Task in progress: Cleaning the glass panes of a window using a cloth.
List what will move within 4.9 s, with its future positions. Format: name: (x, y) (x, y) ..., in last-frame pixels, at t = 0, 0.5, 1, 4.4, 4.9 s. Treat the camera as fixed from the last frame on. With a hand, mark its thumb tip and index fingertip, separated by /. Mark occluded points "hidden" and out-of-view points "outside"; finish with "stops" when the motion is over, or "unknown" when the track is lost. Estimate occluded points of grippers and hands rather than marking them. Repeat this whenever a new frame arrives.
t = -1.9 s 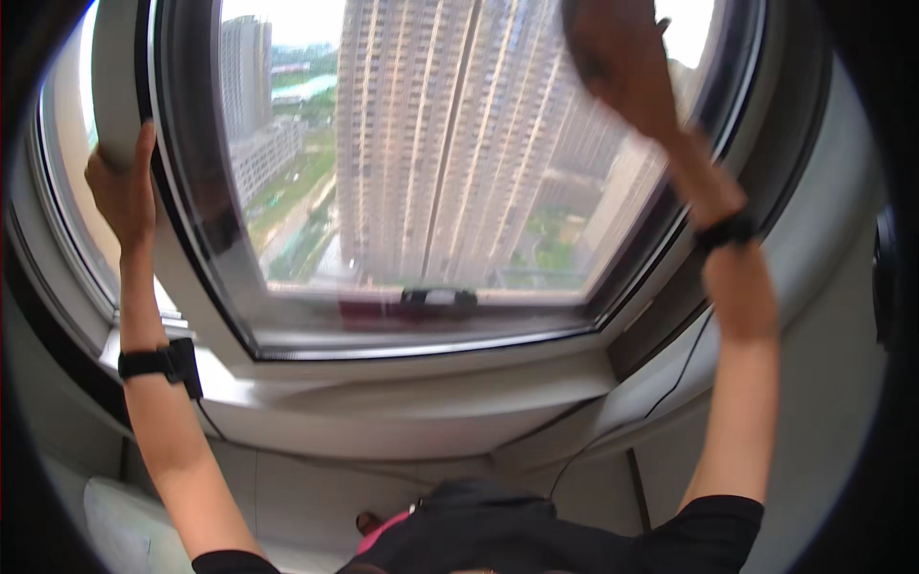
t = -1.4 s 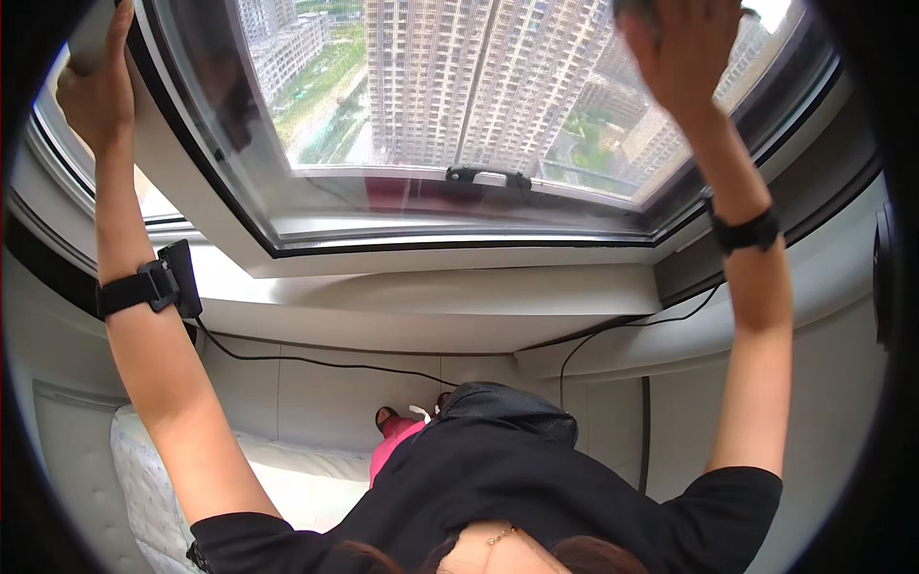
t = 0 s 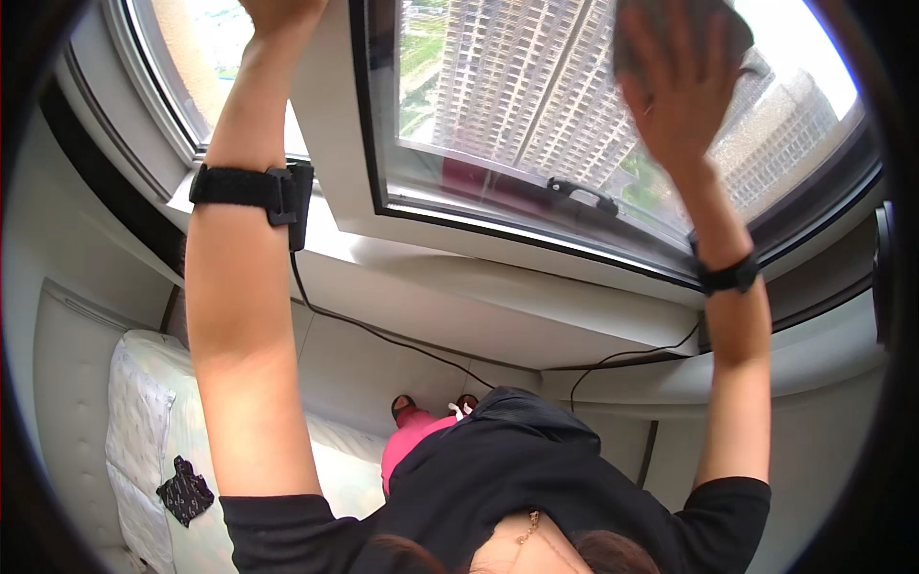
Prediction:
grey cleaning cloth: (682, 40) (515, 169) hidden (608, 311) (611, 308)
hinged window sash with glass pane and white handle: (574, 72) (568, 47) (540, 27) hidden hidden
right hand: (626, 56)/(627, 13) (529, 202)/(501, 180) unknown

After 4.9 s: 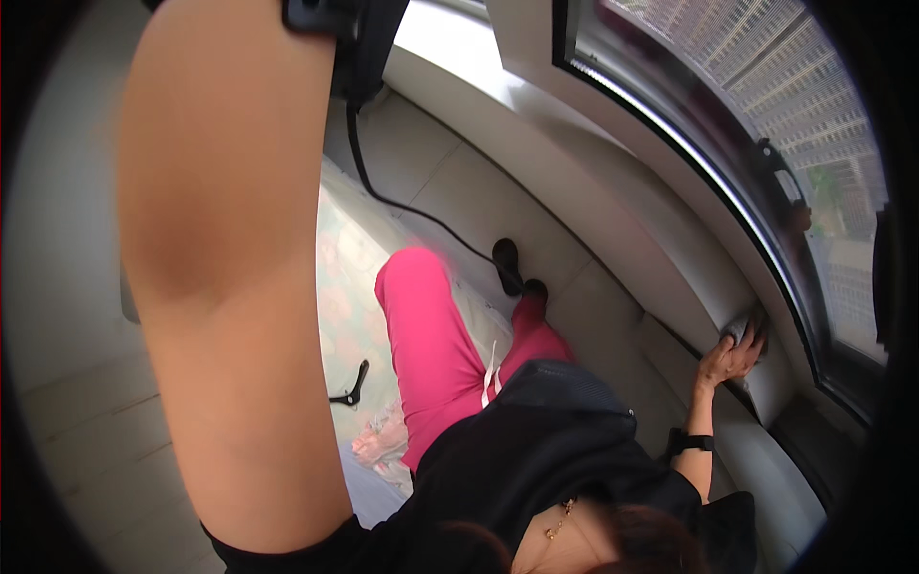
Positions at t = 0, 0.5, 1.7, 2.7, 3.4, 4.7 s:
grey cleaning cloth: (744, 333) (750, 366) (731, 364) (739, 410) hidden hidden
right hand: (733, 331)/(757, 313) (760, 323)/(774, 338) (726, 334)/(744, 361) (770, 407)/(768, 389) unknown

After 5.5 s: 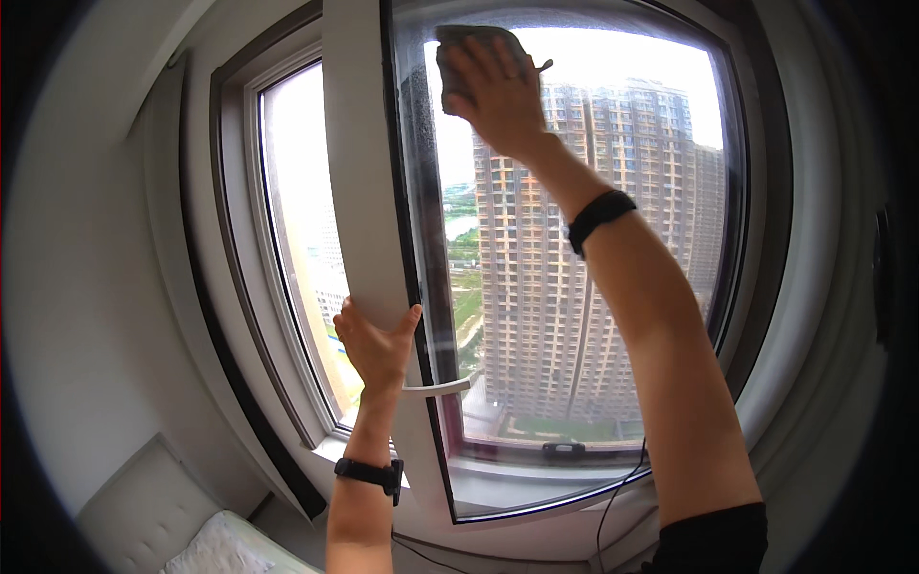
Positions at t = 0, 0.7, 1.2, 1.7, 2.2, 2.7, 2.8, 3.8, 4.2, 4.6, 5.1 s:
grey cleaning cloth: (482, 60) (721, 130) (733, 141) (586, 42) (422, 33) outside outside (717, 62) (725, 83) (701, 66) (711, 49)
hinged window sash with glass pane and white handle: (560, 251) (548, 254) (551, 266) (566, 250) (550, 254) (550, 236) (551, 237) (529, 224) (542, 227) (552, 227) (541, 222)
left hand: (417, 305)/(364, 291) (382, 311)/(326, 293) (380, 308)/(324, 290) (412, 310)/(354, 293) (422, 312)/(372, 299) (418, 326)/(364, 309) (419, 327)/(365, 310) (346, 335)/(295, 315) (359, 325)/(308, 305) (374, 322)/(323, 306) (341, 345)/(287, 328)
right hand: (449, 94)/(453, 48) (708, 134)/(726, 115) (722, 143)/(737, 126) (550, 51)/(573, 19) (385, 56)/(395, 14) (431, 4)/outside outside (718, 61)/(721, 42) (720, 82)/(724, 66) (688, 67)/(694, 56) (705, 45)/(709, 43)

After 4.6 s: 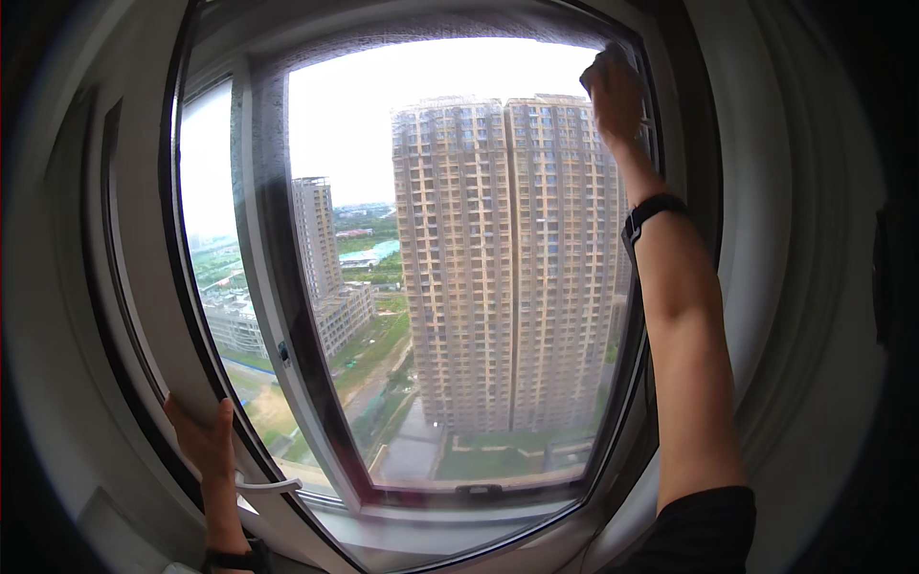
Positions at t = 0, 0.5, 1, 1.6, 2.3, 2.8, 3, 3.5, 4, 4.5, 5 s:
grey cleaning cloth: (606, 67) (625, 49) (562, 20) (229, 49) (252, 263) (272, 16) (261, 40) (360, 327) (382, 194) outside (460, 114)
hinged window sash with glass pane and white handle: (409, 280) (407, 270) (395, 292) (357, 325) (353, 352) (332, 332) (330, 331) (374, 337) (366, 325) (375, 304) (394, 329)
left hand: (219, 399)/(177, 381) (196, 420)/(152, 402) (230, 406)/(175, 392) (255, 406)/(205, 391) (263, 402)/(212, 385) (257, 400)/(212, 387) (252, 404)/(207, 389) (261, 395)/(214, 377) (259, 397)/(210, 380) (257, 405)/(206, 385) (251, 391)/(203, 374)
right hand: (588, 71)/(598, 57) (618, 45)/(623, 43) (547, 18)/(555, 16) (216, 77)/(210, 38) (264, 320)/(224, 267) (247, 32)/outside (245, 52)/(252, 7) (344, 368)/(329, 320) (370, 241)/(355, 184) (395, 2)/outside (434, 148)/(441, 93)

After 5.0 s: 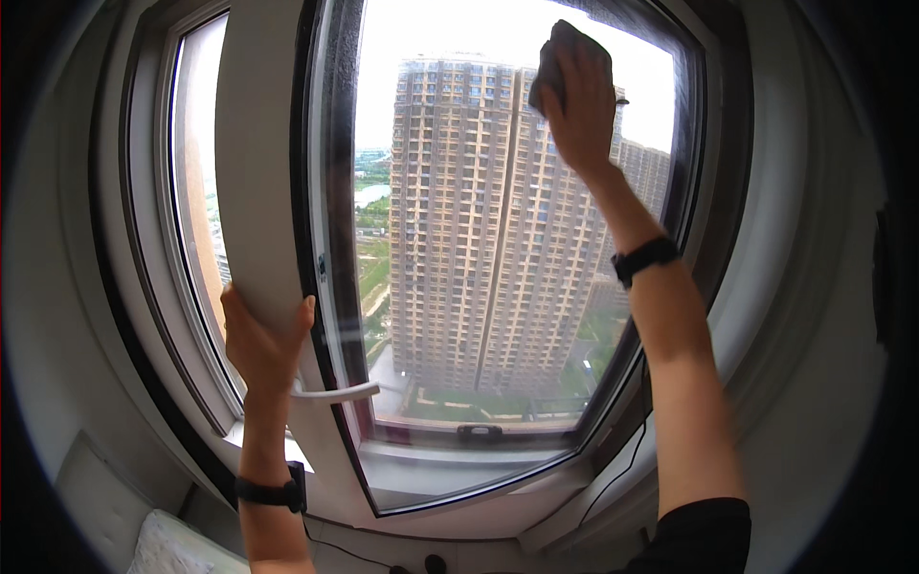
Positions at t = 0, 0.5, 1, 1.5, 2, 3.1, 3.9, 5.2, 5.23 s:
grey cleaning cloth: (572, 66) (567, 242) (597, 31) (622, 95) (638, 153) hidden (606, 165) (352, 174) (345, 187)
hinged window sash with glass pane and white handle: (481, 237) (493, 247) (481, 221) (477, 211) (479, 220) (463, 216) (471, 253) (428, 276) (426, 280)
left hand: (307, 296)/(249, 275) (297, 215)/(224, 197) (281, 196)/(221, 195) (256, 199)/(204, 197) (260, 190)/(210, 186) (221, 200)/(184, 194) (282, 185)/(244, 196) (277, 248)/(295, 255) (277, 244)/(295, 253)
right hand: (540, 86)/(560, 45) (539, 267)/(564, 222) (581, 21)/outside (601, 12)/outside (609, 160)/(640, 133) (685, 83)/(689, 77) (582, 162)/(612, 134) (343, 172)/(325, 132) (344, 199)/(326, 158)

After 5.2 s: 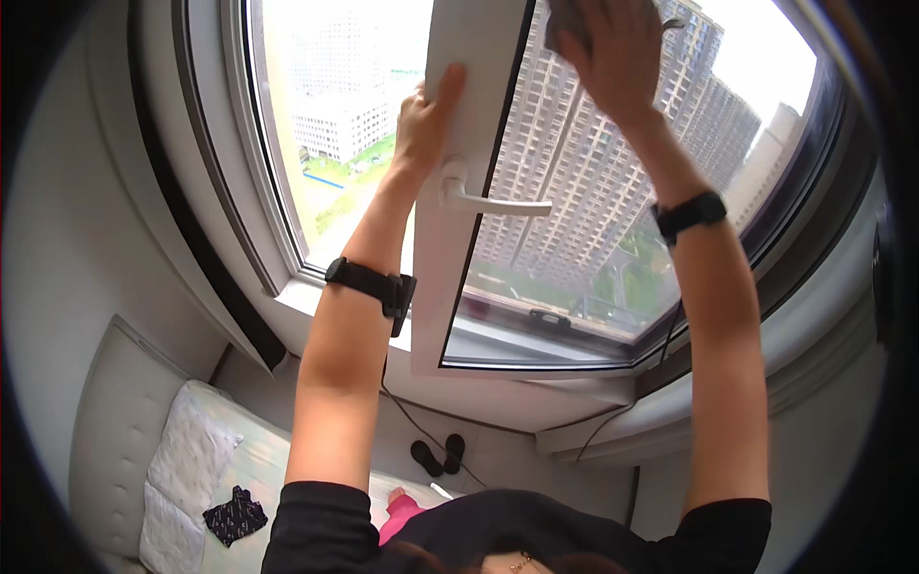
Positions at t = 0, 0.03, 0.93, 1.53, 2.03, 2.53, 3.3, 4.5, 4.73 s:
grey cleaning cloth: (589, 23) (574, 32) (688, 34) (699, 86) (617, 265) (652, 248) (703, 222) (792, 181) (759, 234)
hinged window sash with glass pane and white handle: (625, 151) (622, 153) (653, 146) (641, 160) (630, 172) (647, 171) (620, 149) (597, 154) (591, 162)
left hand: (460, 70)/(454, 86) (461, 66)/(456, 83) (454, 75)/(458, 96) (436, 70)/(446, 100) (432, 68)/(417, 82) (444, 68)/(439, 95) (372, 83)/(355, 71) (330, 89)/(302, 69) (340, 77)/(310, 62)
right hand: (569, 16)/outside (560, 42)/outside (661, 59)/(680, 13) (675, 81)/(707, 47) (589, 271)/(618, 241) (754, 37)/(767, 12) (684, 223)/(707, 200) (803, 169)/(814, 162) (754, 232)/(769, 230)

